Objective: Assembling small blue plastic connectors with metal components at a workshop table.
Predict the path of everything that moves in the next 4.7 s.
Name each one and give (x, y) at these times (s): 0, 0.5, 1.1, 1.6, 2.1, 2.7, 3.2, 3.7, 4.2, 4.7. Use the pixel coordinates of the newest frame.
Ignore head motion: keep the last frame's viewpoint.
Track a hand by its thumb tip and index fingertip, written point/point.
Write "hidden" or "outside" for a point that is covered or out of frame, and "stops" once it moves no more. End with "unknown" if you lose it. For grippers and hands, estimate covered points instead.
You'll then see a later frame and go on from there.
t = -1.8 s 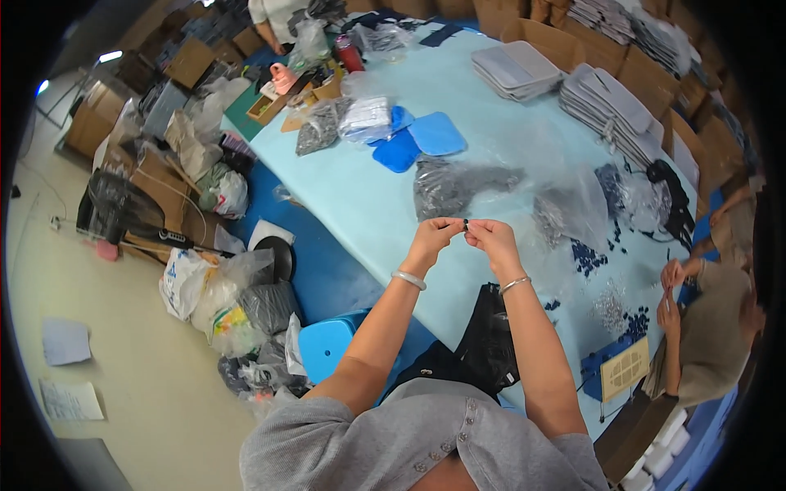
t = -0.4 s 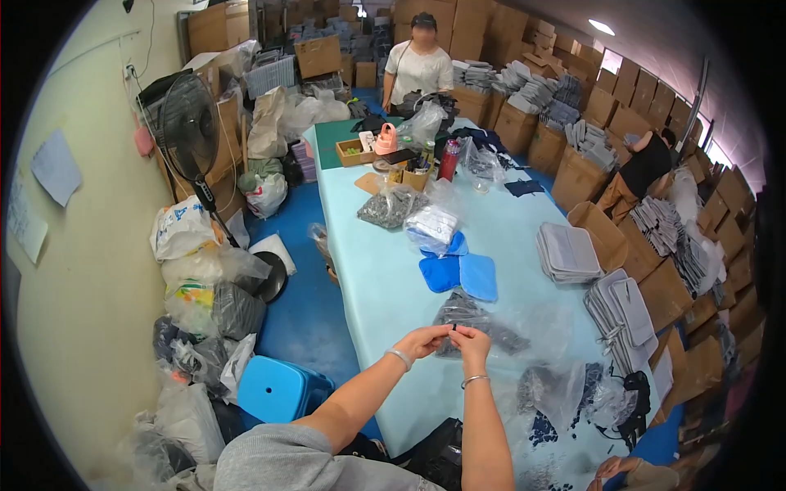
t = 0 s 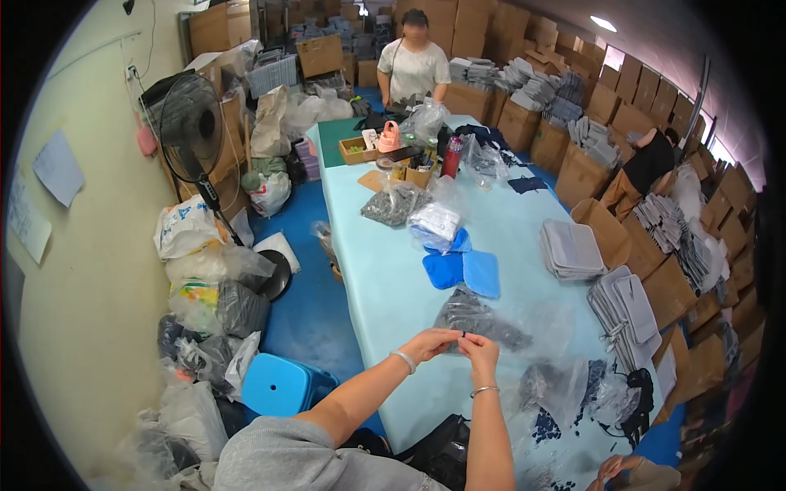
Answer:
small blue connector with metal ring: (464, 335) (480, 379) (499, 410) (513, 440) (507, 456) (492, 465) (489, 473) outside outside outside
small blue plastic connector: hidden (468, 377) (480, 399) (497, 428) hidden hidden hidden (487, 457) (498, 477) (505, 485)
left hand: (458, 331)/(461, 335) (476, 379)/(473, 376) (494, 409)/(494, 404) (508, 435)/(511, 432) (510, 448)/(514, 448) (487, 461)/(489, 461) (486, 473)/(487, 471) (496, 451)/(503, 464) (509, 469)/(514, 481) (505, 478)/(508, 483)
right hand: (462, 338)/(464, 335) (480, 379)/(481, 382) (502, 415)/(501, 411) (513, 444)/(515, 447) (506, 463)/(512, 464) (493, 471)/(500, 472) (484, 476)/(492, 477) outside (494, 480)/(501, 482) (503, 490)/outside

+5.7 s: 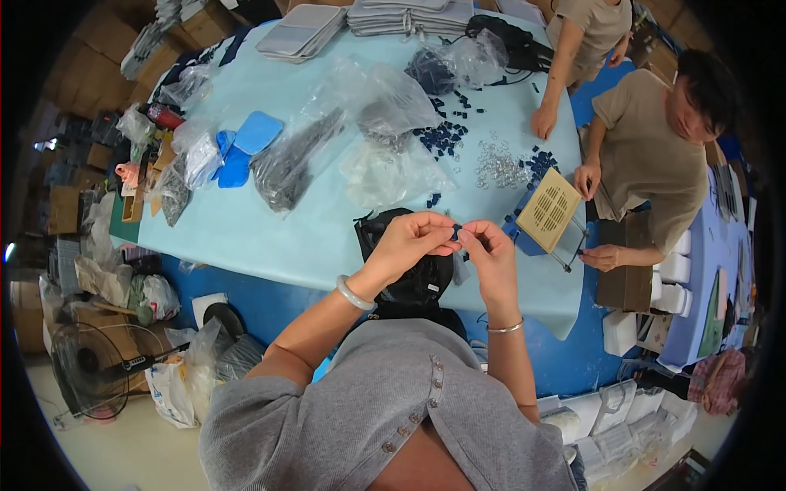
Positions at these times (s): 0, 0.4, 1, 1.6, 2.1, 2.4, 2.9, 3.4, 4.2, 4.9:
small blue connector with metal ring: hidden hidden hidden hidden hidden hidden hidden hidden (468, 279) (487, 336)
small blue plastic connector: (456, 231) (453, 234) (453, 225) (448, 230) (441, 237) (448, 241) (448, 240) (457, 248) hidden hidden
left hand: (446, 226)/(453, 224) (447, 230)/(453, 229) (447, 228)/(453, 221) (441, 228)/(444, 222) (433, 244)/(435, 234) (440, 246)/(442, 236) (440, 241)/(442, 239) (449, 241)/(458, 244) (462, 278)/(461, 276) (480, 336)/(480, 330)
right hand: (463, 232)/(462, 232) (460, 235)/(460, 234) (459, 231)/(463, 228) (452, 234)/(457, 233) (445, 245)/(451, 243) (451, 247)/(457, 245) (449, 247)/(452, 247) (452, 254)/(461, 255) (465, 287)/(474, 284) (486, 344)/(498, 339)

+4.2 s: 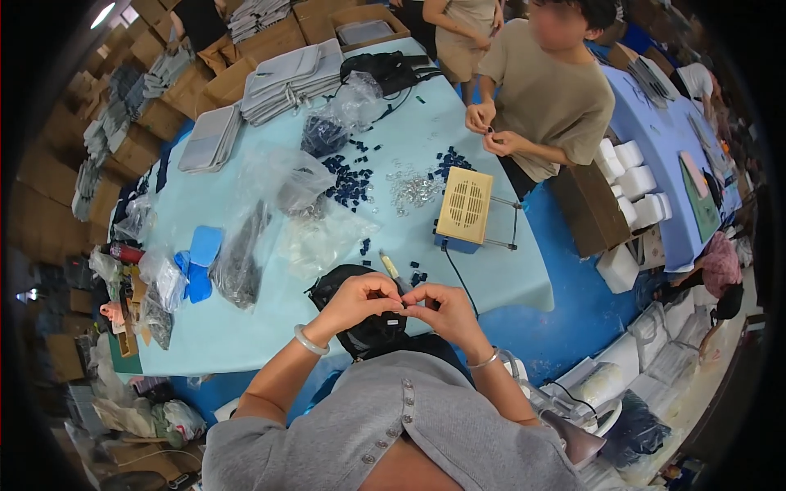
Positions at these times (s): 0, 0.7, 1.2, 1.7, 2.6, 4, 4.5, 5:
small blue connector with metal ring: (404, 303) (439, 345) (420, 301) (393, 286) (380, 289) (349, 288) (343, 292) (343, 291)
small blue plastic connector: hidden hidden hidden (469, 286) (461, 238) (434, 70) (427, 69) (420, 73)
left hand: (398, 305)/(398, 304) (433, 348)/(432, 343) (414, 299)/(419, 302) (386, 280)/(393, 286) (373, 284)/(379, 290) (341, 285)/(343, 290) stops
right hand: (404, 311)/(411, 305) (440, 353)/(450, 344) (457, 295)/(450, 291) (469, 295)/(472, 264) (460, 243)/(459, 234) (432, 74)/(438, 70) (427, 74)/(433, 71) (417, 77)/(424, 71)

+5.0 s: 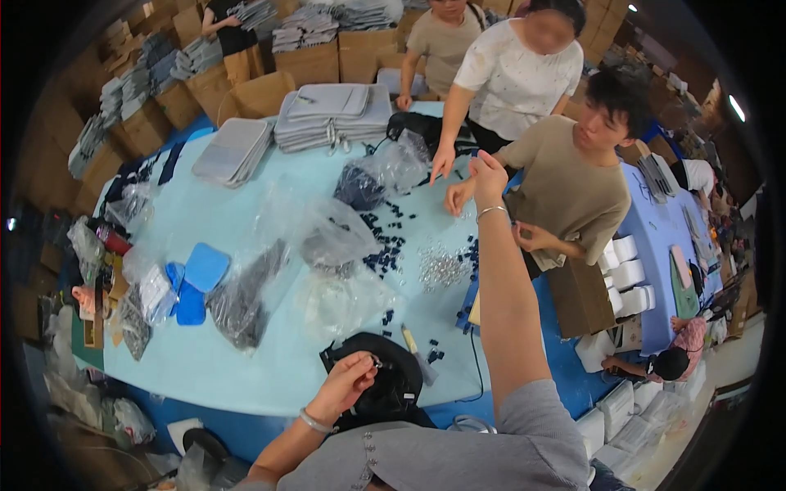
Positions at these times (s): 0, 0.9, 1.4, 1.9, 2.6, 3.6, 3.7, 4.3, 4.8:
small blue connector with metal ring: (375, 361) (379, 367) (386, 358) (381, 359) (406, 360) (421, 354) (424, 353) (423, 347) (425, 346)
small blue plastic connector: (474, 153) (423, 235) (417, 319) (436, 354) hidden hidden hidden hidden hidden
left hand: (368, 358)/(373, 362) (372, 363)/(376, 368) (377, 353)/(384, 357) (372, 353)/(374, 359) (400, 360)/(408, 362) (418, 355)/(417, 355) (417, 353)/(418, 349) stops
right hand: (471, 158)/(477, 152) (425, 239)/(423, 239) (421, 321)/(420, 316) (434, 356)/(435, 354) (414, 368)/(411, 356) (425, 356)/(428, 360) (425, 355)/(429, 357) (426, 350)/(433, 351) (428, 350)/(431, 349)

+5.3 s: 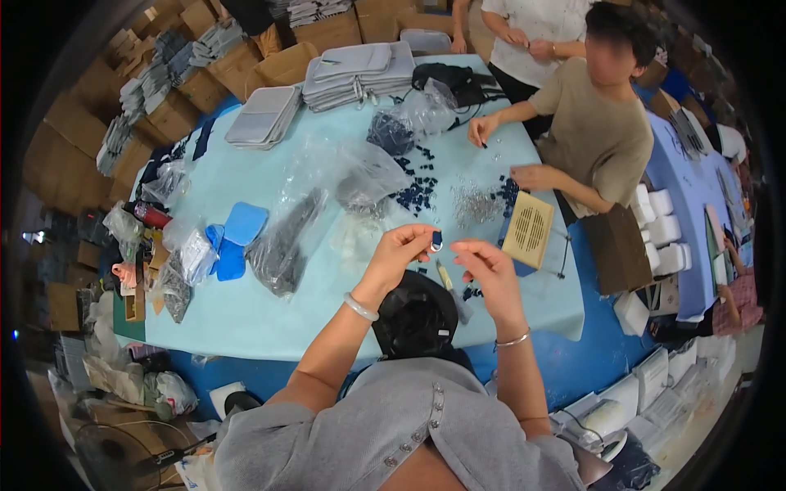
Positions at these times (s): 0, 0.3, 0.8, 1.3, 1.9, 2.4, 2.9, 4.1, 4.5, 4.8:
small blue connector with metal ring: (436, 241) (414, 244) (432, 262) (437, 281) (439, 285) (448, 287) (453, 292) (458, 291) (456, 287) (457, 283)
left hand: (429, 237)/(436, 236) (408, 244)/(415, 244) (424, 266)/(427, 259) (428, 283)/(432, 277) (433, 289)/(433, 283) (440, 288)/(441, 281) (444, 293)/(454, 283) (451, 293)/(454, 286) (450, 290)/(452, 288) (448, 288)/(449, 281)
right hand: (463, 255)/(454, 249) (434, 254)/(423, 246) (435, 268)/(436, 265) (435, 284)/(441, 285) (438, 292)/(444, 290) (447, 291)/(451, 289) (449, 295)/(454, 293) (461, 295)/(466, 293) (460, 292)/(466, 290) (456, 288)/(463, 280)

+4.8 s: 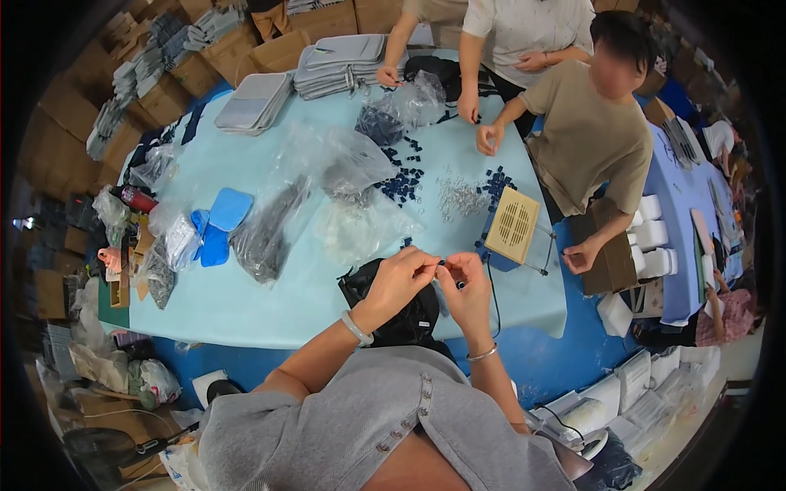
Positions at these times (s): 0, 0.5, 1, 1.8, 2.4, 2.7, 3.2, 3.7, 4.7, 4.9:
small blue connector with metal ring: (442, 263) (437, 261) hidden hidden (439, 265) (417, 173) hidden hidden hidden hidden
small blue plastic connector: (461, 284) (455, 280) hidden hidden hidden (442, 290) (456, 248) (445, 256) (450, 265) (445, 268)
left hand: (432, 267)/(434, 260) (433, 268)/(433, 256) (433, 279)/(432, 270) (432, 274)/(434, 266) (431, 266)/(430, 265) (416, 176)/(418, 167) (445, 253)/(449, 241) (438, 261)/(440, 252) (442, 268)/(442, 266) (443, 270)/(440, 269)
right hand: (441, 268)/(448, 260) (441, 265)/(445, 260) (439, 271)/(442, 273) (440, 268)/(439, 266) (441, 272)/(441, 267) (445, 288)/(444, 288) (458, 252)/(458, 252) (446, 264)/(451, 264) (450, 272)/(454, 271) (448, 276)/(451, 273)

